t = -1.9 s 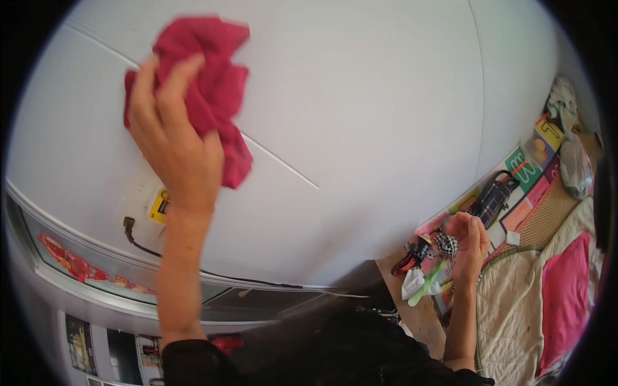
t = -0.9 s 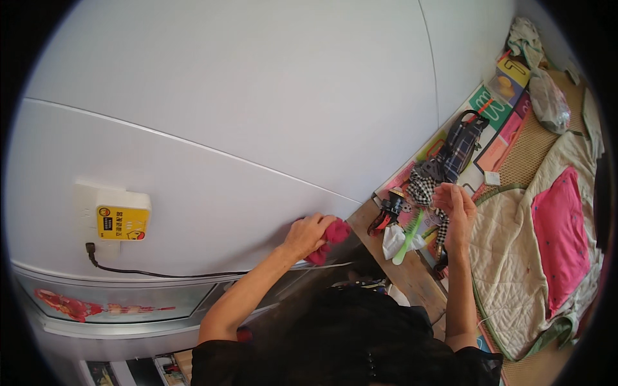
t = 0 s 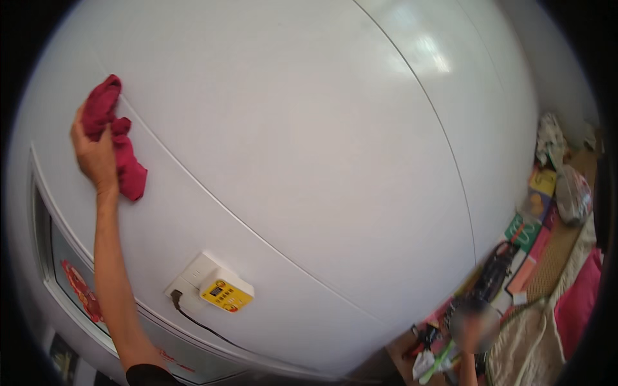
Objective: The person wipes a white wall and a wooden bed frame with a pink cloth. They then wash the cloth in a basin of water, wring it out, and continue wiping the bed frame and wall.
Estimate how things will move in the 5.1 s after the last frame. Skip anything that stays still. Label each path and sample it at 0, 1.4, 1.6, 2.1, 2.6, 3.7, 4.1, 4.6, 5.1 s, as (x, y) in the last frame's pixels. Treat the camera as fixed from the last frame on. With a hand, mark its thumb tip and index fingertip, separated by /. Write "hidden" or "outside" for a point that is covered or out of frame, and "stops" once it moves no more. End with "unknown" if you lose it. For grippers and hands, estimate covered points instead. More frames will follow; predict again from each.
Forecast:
pink cloth: (114, 135) (193, 126) (110, 123) (155, 184) (113, 167) (374, 161) (387, 262) (128, 146) (123, 76)
left hand: (103, 119)/(84, 104) (186, 118)/(188, 95) (104, 116)/(88, 97) (158, 175)/(146, 154) (110, 162)/(89, 147) (387, 163)/(389, 135) (388, 250)/(394, 234) (106, 118)/(128, 101) (105, 58)/(86, 70)
right hand: (470, 322)/(467, 323) (462, 344)/(467, 343) (462, 343)/(466, 344) (466, 341)/(470, 346) (469, 338)/(469, 342) (465, 343)/(466, 349) (463, 341)/(461, 349) (469, 343)/(467, 350) (465, 347)/(468, 348)

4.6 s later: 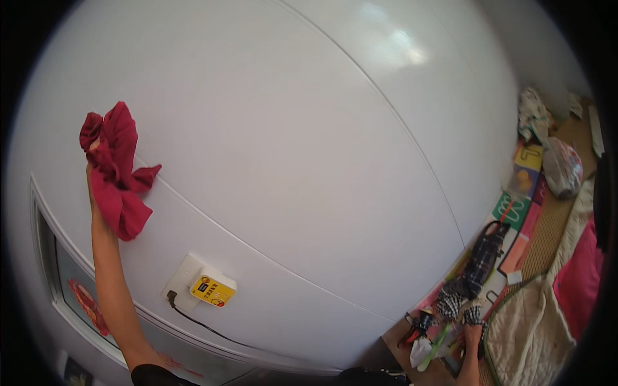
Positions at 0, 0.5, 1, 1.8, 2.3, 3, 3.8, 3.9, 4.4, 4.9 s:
pink cloth: (118, 169) (107, 106) (109, 109) (130, 74) outside outside outside outside (436, 44) (474, 103)
left hand: (97, 148)/(114, 130) (89, 92)/(73, 104) (95, 93)/(84, 80) (130, 68)/(109, 56) outside outside outside outside (440, 43)/(442, 21) (477, 101)/(485, 87)
right hand: (469, 327)/(468, 334) (466, 331)/(469, 332) (464, 329)/(469, 328) (464, 326)/(468, 324) (462, 326)/(462, 332) (463, 327)/(464, 329) (461, 329)/(461, 331) (459, 330)/(459, 331) (460, 334)/(456, 339) (460, 333)/(452, 339)

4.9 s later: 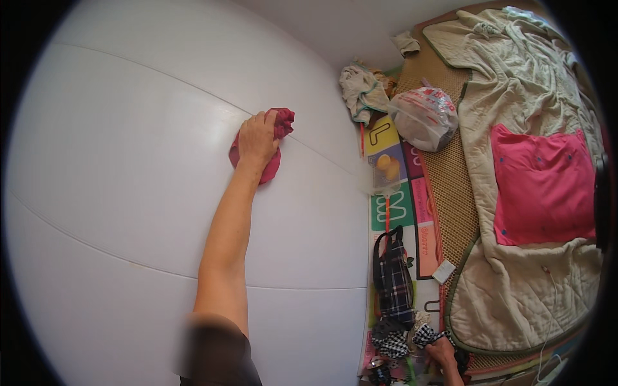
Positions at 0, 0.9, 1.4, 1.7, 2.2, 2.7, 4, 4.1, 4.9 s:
pink cloth: (270, 143) (351, 243) (322, 237) (147, 126) (128, 118) (253, 176) hidden hidden hidden
left hand: (275, 136)/(274, 114) (355, 246)/(360, 230) (319, 231)/(330, 219) (134, 111)/(140, 91) (124, 110)/(116, 83) (255, 170)/(259, 149) unknown
right hand: (429, 347)/(427, 356) (428, 348)/(426, 356) (428, 345)/(426, 353) (429, 345)/(428, 353) (429, 346)/(428, 353) (427, 344)/(428, 351) (415, 323)/(422, 333) (414, 323)/(422, 332) (409, 323)/(419, 331)

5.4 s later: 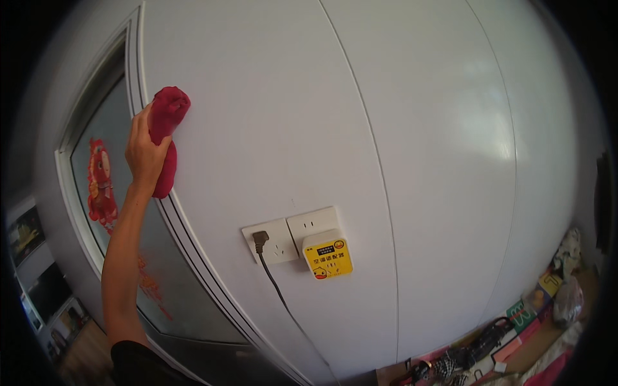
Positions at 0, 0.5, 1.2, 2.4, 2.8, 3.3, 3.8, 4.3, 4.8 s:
pink cloth: (166, 130) (312, 181) (185, 197) outside outside outside outside outside outside
left hand: (160, 132)/(148, 102) (318, 164)/(349, 140) (184, 191)/(191, 164) outside/(288, 384) (278, 376)/(289, 383) outside outside outside outside
right hand: (462, 383)/outside outside outside unknown

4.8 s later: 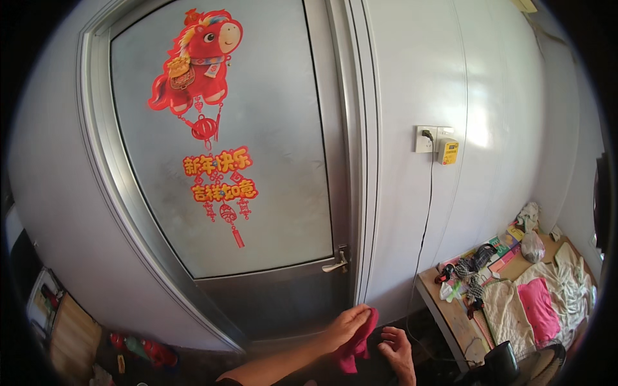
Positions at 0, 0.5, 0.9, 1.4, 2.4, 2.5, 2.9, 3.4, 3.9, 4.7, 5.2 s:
pink cloth: (356, 342) (361, 351) (351, 338) (356, 329) outside outside outside hidden hidden hidden hidden
left hand: (371, 316)/(374, 320) (344, 299)/(351, 302) (314, 299)/(320, 305) (300, 299)/(306, 301) (344, 366)/(345, 367) (351, 370)/(349, 373) outside unknown
right hand: (378, 344)/(385, 333) (373, 369)/(379, 364) (397, 345)/(396, 353) (412, 330)/(404, 338) outside outside outside unknown

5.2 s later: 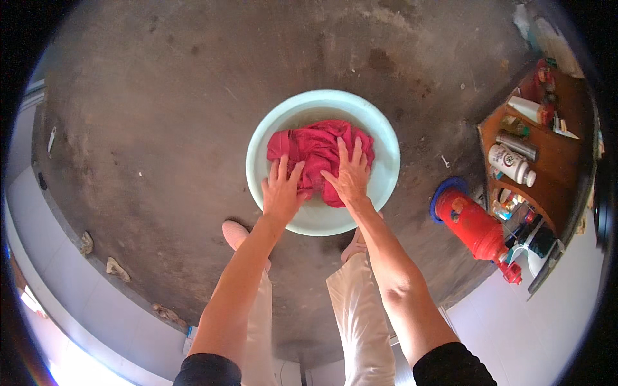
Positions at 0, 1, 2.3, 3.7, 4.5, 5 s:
pink cloth: (320, 156) (309, 164) (306, 176) (313, 159) (306, 176) (315, 159)
left hand: (303, 195)/(300, 164) (289, 155)/(297, 167) (298, 172)/(308, 167) (289, 165)/(286, 166) (298, 168)/(311, 157) (284, 165)/(279, 173)
right hand: (325, 173)/(344, 141) (314, 167)/(325, 157) (303, 163)/(316, 160) (343, 151)/(355, 142) (291, 171)/(308, 167) (328, 157)/(345, 146)

